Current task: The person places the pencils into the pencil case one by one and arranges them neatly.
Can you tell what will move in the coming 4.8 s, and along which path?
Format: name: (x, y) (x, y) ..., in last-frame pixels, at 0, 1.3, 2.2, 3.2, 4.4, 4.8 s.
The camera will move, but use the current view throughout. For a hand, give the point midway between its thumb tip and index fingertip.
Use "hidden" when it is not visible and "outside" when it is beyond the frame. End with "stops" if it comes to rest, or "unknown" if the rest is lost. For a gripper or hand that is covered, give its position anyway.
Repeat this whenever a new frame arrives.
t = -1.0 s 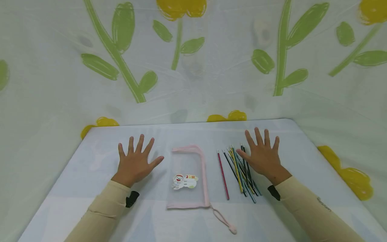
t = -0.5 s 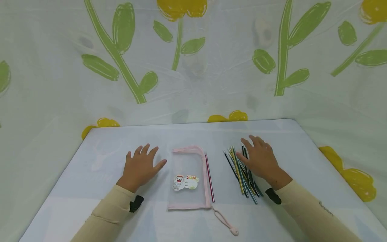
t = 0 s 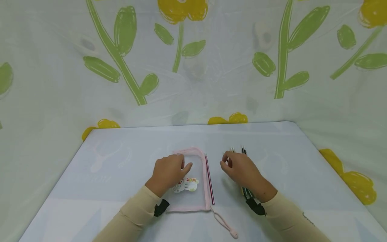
red pencil: (210, 180) (210, 180) (210, 180) (210, 180) (202, 172) (201, 175)
left hand: (184, 169) (198, 177) (199, 175) (191, 175) stops
right hand: (221, 165) (211, 182) (212, 181) (209, 172) (209, 178) (210, 179)

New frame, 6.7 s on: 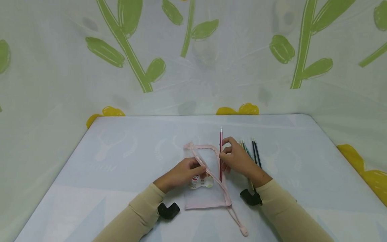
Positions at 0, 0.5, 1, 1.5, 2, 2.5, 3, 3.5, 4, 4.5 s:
red pencil: (221, 157) (217, 163) (215, 171) (215, 174) stops
left hand: (206, 171) (206, 170) (206, 170) (202, 169) (200, 164) (199, 162) (200, 163) (200, 163) (202, 162) (203, 165)
right hand: (220, 150) (216, 153) (212, 156) (212, 157) (212, 158) (209, 160) (209, 161) (209, 163) (208, 161) (215, 155)

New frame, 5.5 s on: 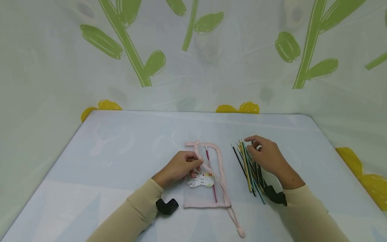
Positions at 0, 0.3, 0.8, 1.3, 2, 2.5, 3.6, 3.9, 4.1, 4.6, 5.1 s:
dark blue pencil: (260, 166) (260, 166) (260, 166) (260, 166) (260, 167) (264, 164) (248, 155) (243, 158) (240, 158) (234, 160) (229, 167)
right hand: (246, 144) (252, 142) (256, 146) (257, 150) (255, 151) (259, 145) (250, 135) (244, 137) (242, 138) (235, 141) (229, 146)

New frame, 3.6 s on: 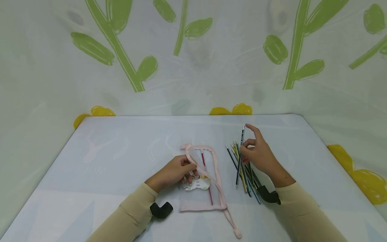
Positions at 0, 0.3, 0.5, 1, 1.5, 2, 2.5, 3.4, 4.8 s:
dark blue pencil: (240, 155) (235, 158) (233, 158) (227, 161) (222, 168) (219, 170) (216, 172) (213, 178) (212, 179)
left hand: (196, 168) (196, 168) (196, 167) (196, 167) (197, 166) (198, 166) (197, 166) (194, 166) (190, 158)
right hand: (242, 136) (237, 138) (235, 138) (228, 142) (222, 147) (218, 149) (213, 152) (208, 160) (207, 163)

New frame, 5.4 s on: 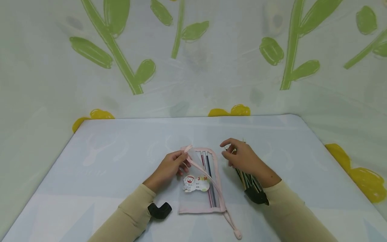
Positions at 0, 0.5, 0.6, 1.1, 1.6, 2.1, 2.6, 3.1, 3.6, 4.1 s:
black pencil: (249, 166) (249, 166) (249, 166) (249, 166) (250, 168) (249, 168) (249, 167) (251, 163) (248, 155) (243, 155)
right hand: (220, 151) (238, 143) (239, 142) (243, 142) (245, 144) (243, 147) (243, 147) (245, 145) (245, 137) (240, 136)

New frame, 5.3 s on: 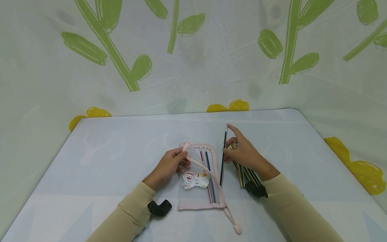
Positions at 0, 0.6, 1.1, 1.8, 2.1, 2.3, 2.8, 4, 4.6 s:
black pencil: (224, 157) (220, 160) (219, 162) (217, 167) (216, 170) (215, 172) (215, 174) (214, 176) (213, 177)
right hand: (224, 137) (220, 140) (217, 144) (215, 146) (213, 150) (212, 152) (210, 156) (208, 161) (207, 164)

